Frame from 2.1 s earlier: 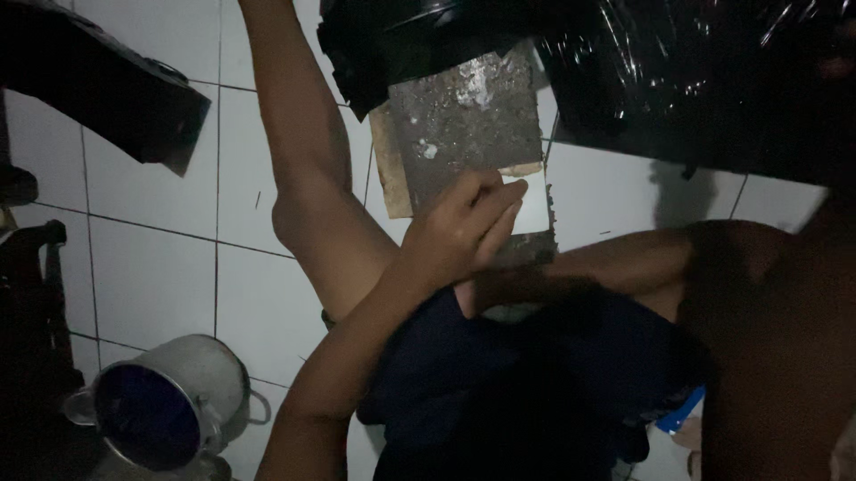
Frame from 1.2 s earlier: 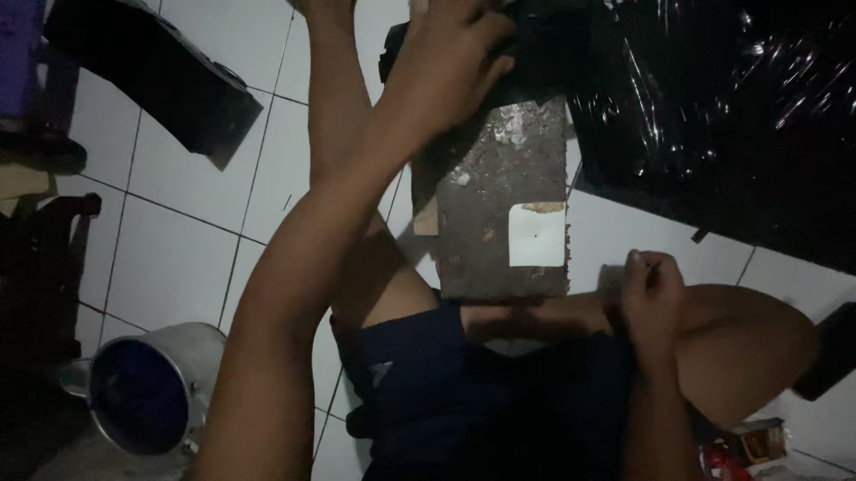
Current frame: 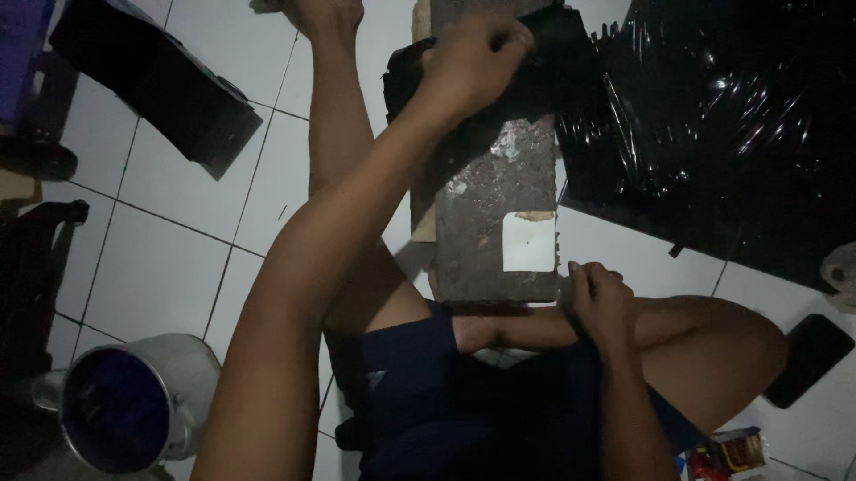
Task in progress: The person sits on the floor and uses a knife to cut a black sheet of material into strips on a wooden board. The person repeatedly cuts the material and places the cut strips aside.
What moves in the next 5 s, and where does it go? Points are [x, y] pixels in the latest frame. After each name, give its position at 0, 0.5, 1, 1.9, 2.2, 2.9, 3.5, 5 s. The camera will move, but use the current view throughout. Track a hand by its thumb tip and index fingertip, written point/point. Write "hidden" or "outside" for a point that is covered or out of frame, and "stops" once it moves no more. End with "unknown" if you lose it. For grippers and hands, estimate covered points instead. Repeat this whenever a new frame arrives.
narrow black strip: hidden hidden hidden [470, 71] [517, 238] [482, 249] [481, 256] [542, 252]
left hand: [526, 44]/[526, 38] [539, 70]/[537, 45] [543, 71]/[539, 44] [459, 33]/[462, 25] [505, 243]/[522, 217] [523, 258]/[534, 240] [516, 276]/[533, 254] [512, 264]/[536, 247]
right hand: [572, 266]/[579, 275] [570, 267]/[578, 273] [565, 273]/[572, 274] [556, 274]/[563, 271] [579, 252]/[581, 247] [555, 254]/[550, 234] [561, 290]/[553, 258] [581, 216]/[574, 235]

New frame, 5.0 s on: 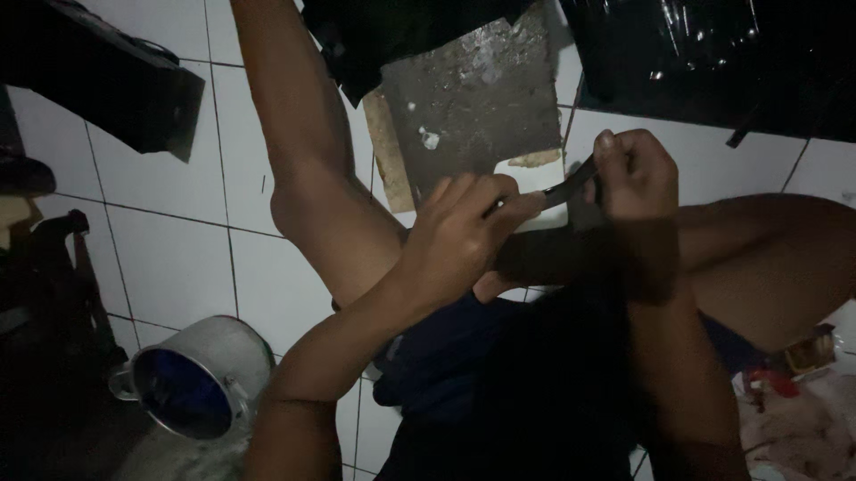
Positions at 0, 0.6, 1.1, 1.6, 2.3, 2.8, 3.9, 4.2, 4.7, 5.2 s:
narrow black strip: [551, 195] [569, 191] [593, 177] [824, 159] [444, 223] [429, 213] [418, 228] [455, 219] [500, 217] [559, 198]
left hand: [511, 222]/[537, 199] [528, 222]/[545, 195] [556, 255]/[566, 192] [581, 237]/[591, 194] [478, 241]/[504, 196] [517, 253]/[529, 208] [521, 236]/[546, 196] [501, 232]/[527, 205] [518, 238]/[538, 210] [518, 233]/[536, 209]
right hand: [602, 134]/[595, 159] [625, 124]/[617, 141] [641, 131]/[638, 146] [735, 183]/[729, 181] [572, 246]/[573, 221] [553, 232]/[548, 206] [565, 177]/[563, 194] [573, 170]/[572, 190] [583, 161]/[582, 181] [592, 141]/[587, 165]

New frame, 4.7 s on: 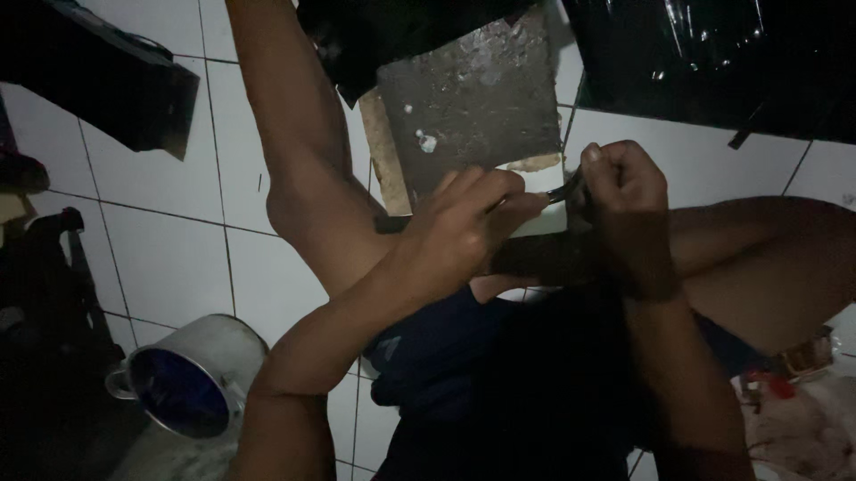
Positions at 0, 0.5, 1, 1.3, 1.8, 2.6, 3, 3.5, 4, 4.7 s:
narrow black strip: [502, 207] [562, 187] [575, 176] [582, 166] [588, 159] hidden hidden hidden hidden hidden
narrow black strip: hidden hidden hidden hidden hidden hidden hidden hidden [475, 202] [455, 216]
left hand: [520, 228]/[541, 199] [520, 223]/[539, 198] [528, 226]/[544, 197] [525, 221]/[541, 199] [528, 223]/[546, 196] [530, 210]/[560, 170] [523, 205]/[538, 174] outside [446, 238]/[476, 203] [522, 227]/[525, 200]
right hand: [588, 149]/[587, 169] [598, 128]/[593, 153] [619, 116]/[611, 133] [623, 108]/[616, 125] [630, 106]/[620, 127] [748, 59]/[745, 56] [785, 18]/[799, 2] [742, 113]/[739, 118] [617, 186]/[624, 167] [553, 217]/[543, 191]

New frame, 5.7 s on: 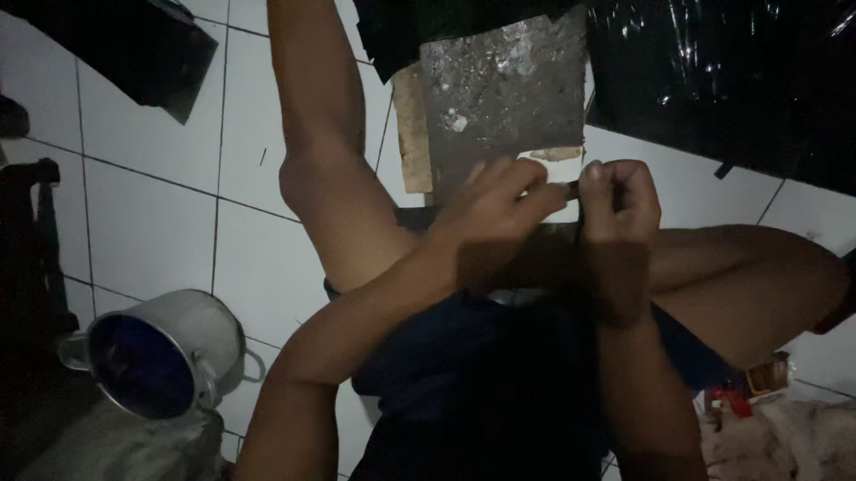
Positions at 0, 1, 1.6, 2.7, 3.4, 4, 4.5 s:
narrow black strip: [492, 204] [576, 196] [591, 181] [567, 118] [454, 189] [451, 189] [447, 191]
left hand: [548, 215]/[563, 195] [523, 222]/[551, 199] [543, 210]/[566, 195] [566, 198]/[600, 158] [534, 218]/[551, 178] [550, 212]/[560, 184] [539, 217]/[557, 201]
right hand: [594, 168]/[589, 182] [625, 147]/[622, 164] [624, 143]/[620, 158] [568, 313]/[570, 296] [564, 205]/[571, 185] [576, 209]/[579, 190] [587, 225]/[578, 201]

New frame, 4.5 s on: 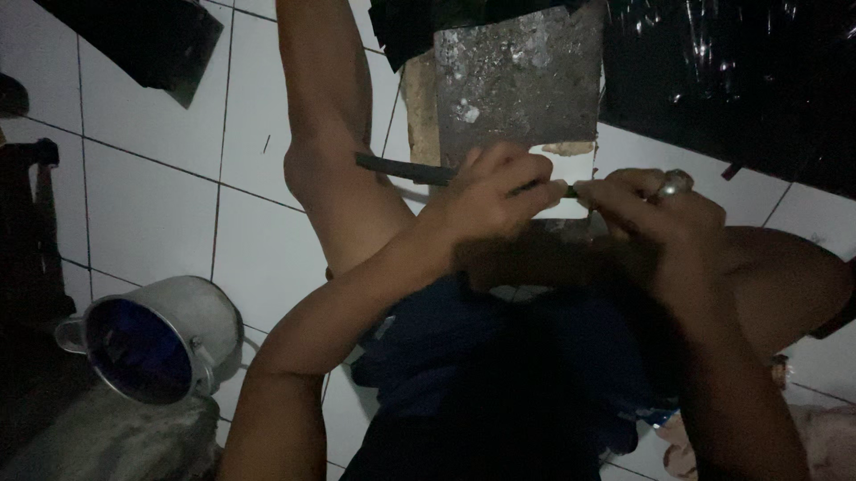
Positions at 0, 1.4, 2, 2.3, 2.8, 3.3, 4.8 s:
narrow black strip: [452, 176] [567, 189] [586, 182] [596, 174] [601, 160] [617, 165] hidden
left hand: [546, 203]/[564, 186] [539, 241]/[560, 192] [538, 234]/[563, 191] [535, 237]/[565, 190] [544, 207]/[573, 185] [556, 201]/[593, 179] outside
right hand: [593, 211]/[586, 186] [616, 147]/[608, 165] [625, 132]/[619, 151] [635, 131]/[631, 143] [631, 126]/[626, 141] [665, 145]/[656, 152] [697, 174]/[699, 172]

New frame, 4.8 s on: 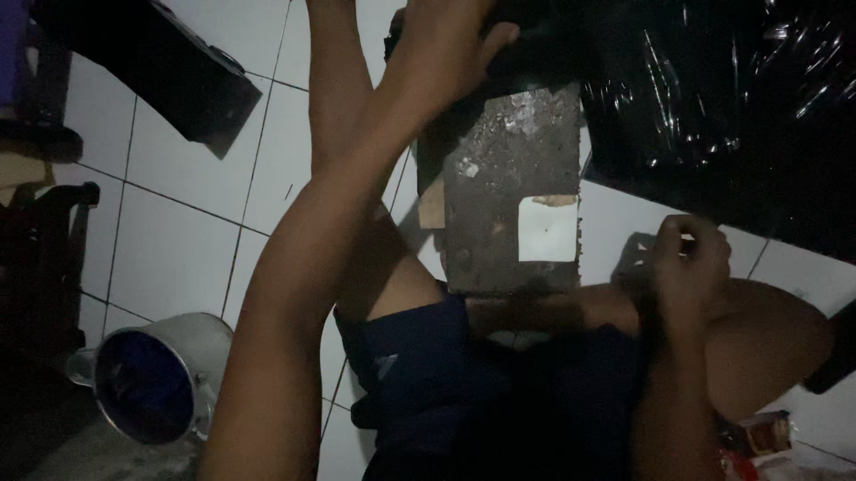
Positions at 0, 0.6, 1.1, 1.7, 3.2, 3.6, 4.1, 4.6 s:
narrow black strip: hidden [488, 217] [487, 229] [484, 234] [569, 234] [584, 231] [614, 222] [573, 235]
left hand: [511, 30]/outside [478, 244]/[504, 218] [535, 270]/[541, 216] [527, 259]/[536, 235] [515, 244]/[540, 235] [520, 253]/[546, 238] [548, 259]/[580, 228] [558, 249]/[582, 235]
right hand: [670, 224]/[673, 222] [594, 231]/[598, 210] [554, 227]/[556, 216] [580, 238]/[557, 221] [613, 200]/[608, 216] [634, 203]/[625, 215] [667, 206]/[658, 209] [612, 315]/[620, 295]

